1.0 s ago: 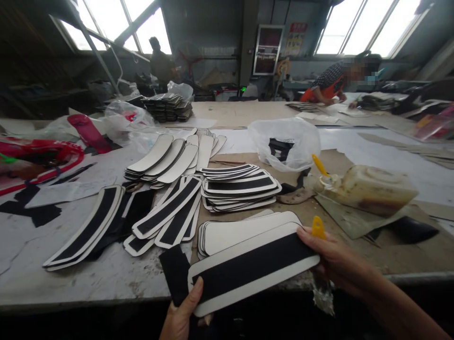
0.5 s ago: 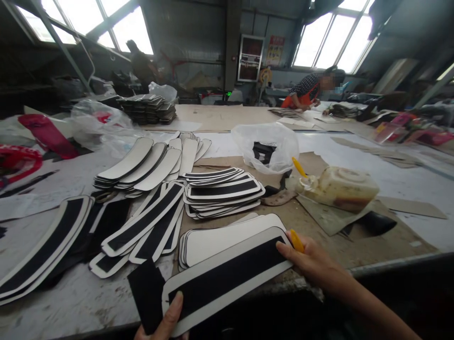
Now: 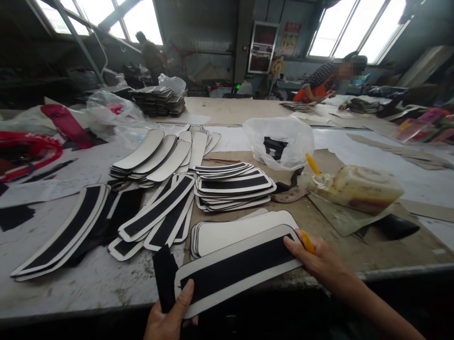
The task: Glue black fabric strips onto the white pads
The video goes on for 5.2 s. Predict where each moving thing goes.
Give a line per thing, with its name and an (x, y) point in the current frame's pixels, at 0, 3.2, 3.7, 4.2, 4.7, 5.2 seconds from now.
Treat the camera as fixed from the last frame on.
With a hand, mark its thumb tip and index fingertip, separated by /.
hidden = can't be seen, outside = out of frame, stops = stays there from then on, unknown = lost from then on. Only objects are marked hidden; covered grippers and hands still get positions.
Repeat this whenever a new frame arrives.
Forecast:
yellow-handled glue brush: (309, 245) (328, 165) (343, 166) (279, 231) (242, 240) (291, 234)
bunch of black fabric strips: (165, 277) hidden hidden (179, 248) stops
white pad with black stripe: (239, 269) (156, 204) stops
right hand: (284, 239)/(288, 251) (322, 168)/(324, 167) (334, 162)/(339, 169) (273, 234)/(270, 232) (233, 239)/(235, 237) (278, 234)/(278, 231)

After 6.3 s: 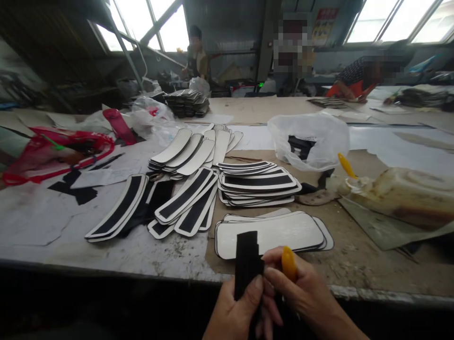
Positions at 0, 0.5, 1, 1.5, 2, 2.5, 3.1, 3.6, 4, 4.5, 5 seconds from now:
yellow-handled glue brush: (289, 266) (294, 274) (304, 224) (232, 228) (234, 229) (239, 235) (305, 219) (302, 221) (304, 221) (316, 216) (331, 225)
bunch of black fabric strips: (247, 263) (249, 268) (207, 274) (205, 231) (203, 230) (207, 227) (206, 228) (210, 226) (209, 226) (209, 228) hidden
black fabric strip: hidden (270, 261) (293, 247) (256, 249) (257, 247) (258, 252) (262, 236) (264, 235) (265, 234) (265, 235) hidden
left hand: (261, 271)/(274, 295) (271, 278)/(278, 294) (218, 266)/(220, 296) (219, 236)/(216, 243) (218, 236)/(216, 244) (224, 232)/(219, 236) (226, 233)/(217, 241) stops
right hand: (268, 267)/(267, 273) (273, 267)/(278, 278) (276, 227)/(284, 240) (232, 232)/(234, 234) (232, 232)/(235, 235) (247, 239)/(249, 239) (297, 224)/(305, 225) (297, 226)/(303, 227) (298, 225)/(306, 226) (305, 221)/(314, 224) (321, 221)/(316, 223)

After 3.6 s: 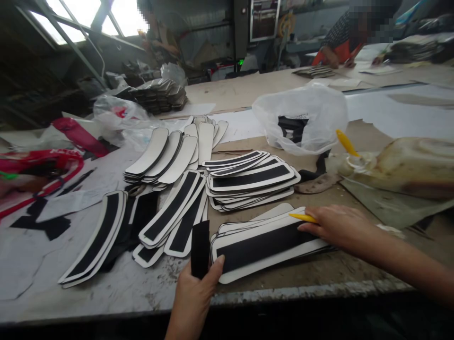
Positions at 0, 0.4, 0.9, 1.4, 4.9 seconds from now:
yellow-handled glue brush: (307, 218) (310, 219) (324, 214) (343, 224) (378, 225)
bunch of black fabric strips: (201, 249) (200, 249) (201, 249) hidden (174, 264)
white oblong pad: (268, 245) (268, 245) (268, 245) (268, 245) (268, 257)
right hand: (302, 226)/(309, 224) (303, 225)/(312, 223) (311, 221)/(322, 223) (331, 221)/(324, 221) (339, 215)/(322, 208)

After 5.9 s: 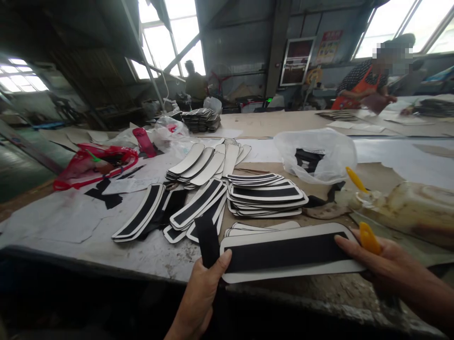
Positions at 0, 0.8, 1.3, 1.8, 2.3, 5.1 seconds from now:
yellow-handled glue brush: (373, 249) (375, 271) (370, 282) (359, 250) (363, 242) hidden
bunch of black fabric strips: (207, 241) (209, 246) (210, 249) (206, 246) (181, 235) hidden
white oblong pad: (291, 252) (290, 262) (271, 264) (279, 263) (200, 197) (200, 197)
black fabric strip: (289, 252) (289, 261) (271, 263) (279, 262) (200, 197) (200, 197)
left hand: (232, 247)/(234, 241) (222, 248)/(226, 242) (236, 258)/(229, 250) (225, 249)/(223, 264) (204, 231)/(202, 240) unknown
right hand: (335, 245)/(353, 259) (331, 248)/(346, 269) (342, 240)/(347, 261) (330, 233)/(335, 260) (359, 211)/(336, 224) unknown

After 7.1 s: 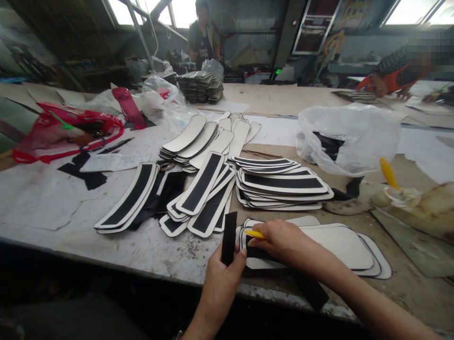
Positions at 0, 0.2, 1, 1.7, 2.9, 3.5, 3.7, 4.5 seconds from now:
yellow-handled glue brush: (257, 234) (258, 234) (269, 241) (344, 233) (344, 238) stops
bunch of black fabric strips: (228, 238) (228, 237) (231, 232) (233, 233) (241, 234) (240, 234) (247, 242) (237, 241)
black fabric strip: (291, 270) (292, 270) (294, 269) (292, 245) (298, 248) (298, 250) stops
left hand: (245, 247)/(241, 250) (245, 247)/(240, 250) (250, 244)/(244, 243) (254, 243)/(241, 248) (264, 246)/(251, 249) (263, 247)/(250, 246) (272, 253)/(255, 250) (263, 251)/(244, 245)
right hand: (254, 242)/(257, 244) (255, 242)/(257, 245) (275, 252)/(278, 251) (335, 240)/(340, 239) (335, 243)/(336, 239) (338, 244)/(341, 242) (337, 244)/(338, 241) (338, 245)/(342, 243)

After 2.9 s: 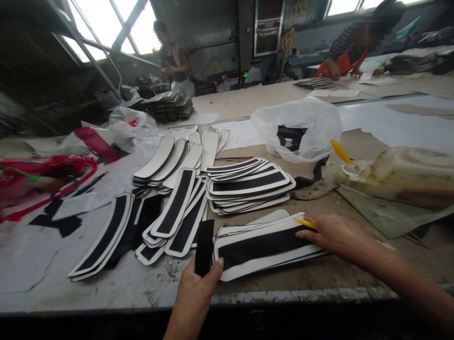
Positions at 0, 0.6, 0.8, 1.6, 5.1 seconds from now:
yellow-handled glue brush: (308, 224) (306, 225) (306, 224) (305, 226) (330, 233)
bunch of black fabric strips: (204, 247) (203, 248) (208, 254) (199, 255) hidden

